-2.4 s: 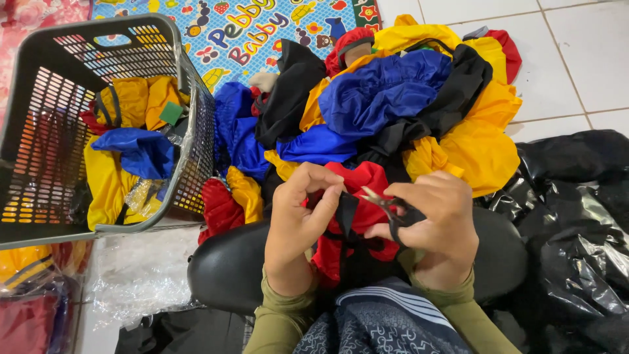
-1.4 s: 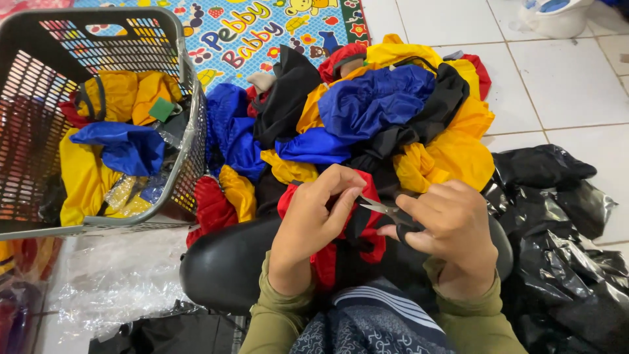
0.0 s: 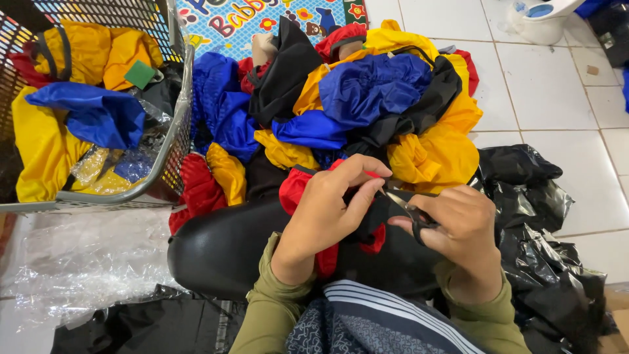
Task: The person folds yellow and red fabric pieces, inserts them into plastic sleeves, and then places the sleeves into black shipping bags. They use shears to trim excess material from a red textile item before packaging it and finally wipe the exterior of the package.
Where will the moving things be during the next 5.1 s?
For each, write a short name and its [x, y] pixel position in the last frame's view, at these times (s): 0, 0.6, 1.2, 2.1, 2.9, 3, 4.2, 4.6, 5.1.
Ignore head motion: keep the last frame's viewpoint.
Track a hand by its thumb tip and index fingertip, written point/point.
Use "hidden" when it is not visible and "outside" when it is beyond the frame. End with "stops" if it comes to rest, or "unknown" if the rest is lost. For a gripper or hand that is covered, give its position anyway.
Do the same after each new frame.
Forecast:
black-handled scissors: [409, 209] [439, 196] [453, 153] [450, 162] [470, 154] [476, 152] [382, 158] [379, 169] [511, 186]
red fabric seat cover: [334, 216] [362, 202] [392, 187] [399, 162] [415, 161] [418, 155] [395, 193] [385, 193] [411, 179]
left hand: [378, 179]/[388, 172] [386, 159]/[399, 140] [431, 177]/[436, 147] [392, 140]/[403, 133] [386, 132]/[404, 113] [398, 135]/[411, 117] [399, 169]/[392, 178] [398, 179]/[389, 189] [381, 212]/[343, 213]
right hand: [399, 217]/[414, 204] [411, 217]/[409, 212] [442, 160]/[439, 160] [426, 186]/[423, 158] [453, 172]/[442, 165] [459, 171]/[448, 163] [366, 172]/[383, 152] [368, 189]/[380, 162] [474, 175]/[502, 171]

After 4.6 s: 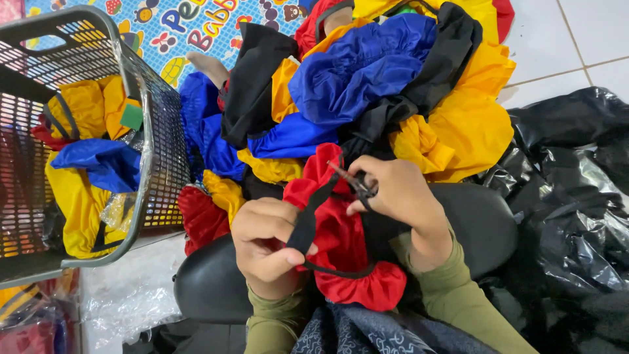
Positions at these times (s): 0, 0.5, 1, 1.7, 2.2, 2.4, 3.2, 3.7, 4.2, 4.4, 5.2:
black-handled scissors: [356, 184] [500, 209] [486, 309] [461, 312] hidden hidden hidden hidden hidden hidden hidden
red fabric seat cover: [340, 231] [343, 232] [358, 289] [349, 289] [345, 302] [349, 308] outside [279, 307] [262, 296] [265, 299] [298, 296]
left hand: [299, 256]/[311, 252] [267, 309]/[250, 295] [353, 344]/[339, 302] [331, 329]/[325, 321] outside/[354, 345] outside outside [166, 283]/[171, 282] [180, 240]/[187, 241] [174, 226]/[182, 226] [159, 241]/[176, 234]
right hand: [345, 209]/[356, 176] [452, 194]/[486, 190] [486, 325]/[512, 329] [461, 308]/[468, 317] [464, 293]/[465, 302] [434, 339]/[440, 298] outside [396, 289]/[376, 274] [397, 334]/[391, 322] [404, 340]/[396, 330] [427, 292]/[425, 320]

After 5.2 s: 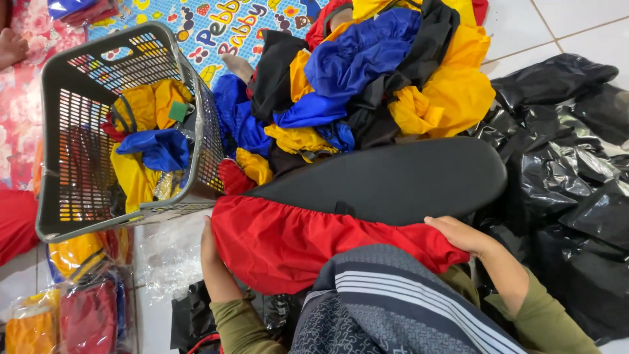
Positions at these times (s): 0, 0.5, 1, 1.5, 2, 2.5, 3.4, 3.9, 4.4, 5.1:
red fabric seat cover: [319, 241] [351, 236] [377, 212] [375, 199] [360, 195] [362, 198] [351, 204] [349, 217] [342, 228] [343, 223]
small yellow sponge: [397, 264] [397, 264] [397, 264] [397, 264] [405, 261] [413, 258] [486, 189] [507, 173] [495, 185] [482, 186]
left hand: [205, 207]/[216, 205] [315, 201]/[312, 184] [314, 185]/[306, 189] [303, 160]/[294, 164] [301, 169]/[295, 170] [333, 189]/[321, 176] [265, 245]/[272, 245] [252, 268]/[260, 254] [253, 280]/[231, 300] [342, 240]/[345, 234]
right hand: [424, 222]/[425, 246] [469, 197]/[460, 201] [511, 156]/[512, 161] [482, 128]/[486, 139] [476, 139]/[485, 146] [408, 263]/[407, 246] [494, 183]/[488, 184] [526, 159]/[516, 160] [520, 174]/[520, 177] [467, 193]/[491, 188]

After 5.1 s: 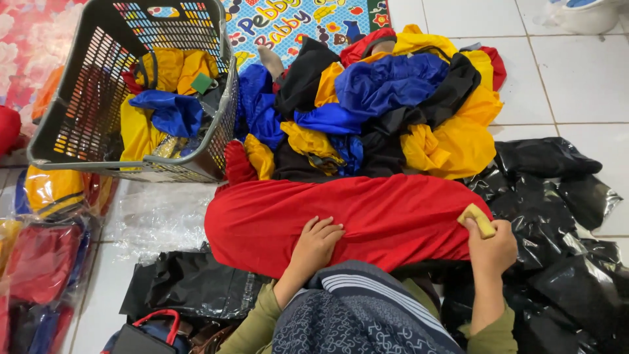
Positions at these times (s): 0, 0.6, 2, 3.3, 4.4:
red fabric seat cover: [344, 220] [344, 223] [349, 221] [371, 222] [362, 222]
small yellow sponge: [478, 220] [478, 205] [459, 178] [476, 190] [445, 231]
left hand: [339, 236]/[343, 231] [342, 245]/[337, 246] [339, 237]/[331, 244] [346, 242]/[337, 249] [330, 195]/[326, 195]
right hand: [463, 222]/[486, 223] [470, 208]/[485, 195] [453, 177]/[467, 170] [470, 190]/[482, 183] [444, 226]/[454, 228]

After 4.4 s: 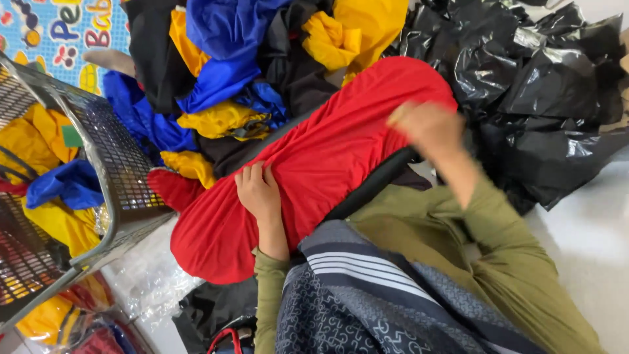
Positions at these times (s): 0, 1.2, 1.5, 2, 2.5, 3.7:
red fabric seat cover: [314, 167] [305, 178] stops
small yellow sponge: [399, 117] [303, 157] [311, 157] [147, 276] [230, 181] [239, 243]
left hand: [268, 164]/[264, 167] [317, 167]/[305, 160] [323, 161]/[310, 167] [161, 264]/[162, 279] [230, 188]/[221, 195] [241, 240]/[238, 248]
right hand: [389, 121]/[400, 115] [324, 182]/[318, 170] [337, 182]/[339, 179] [333, 172]/[340, 172] stops

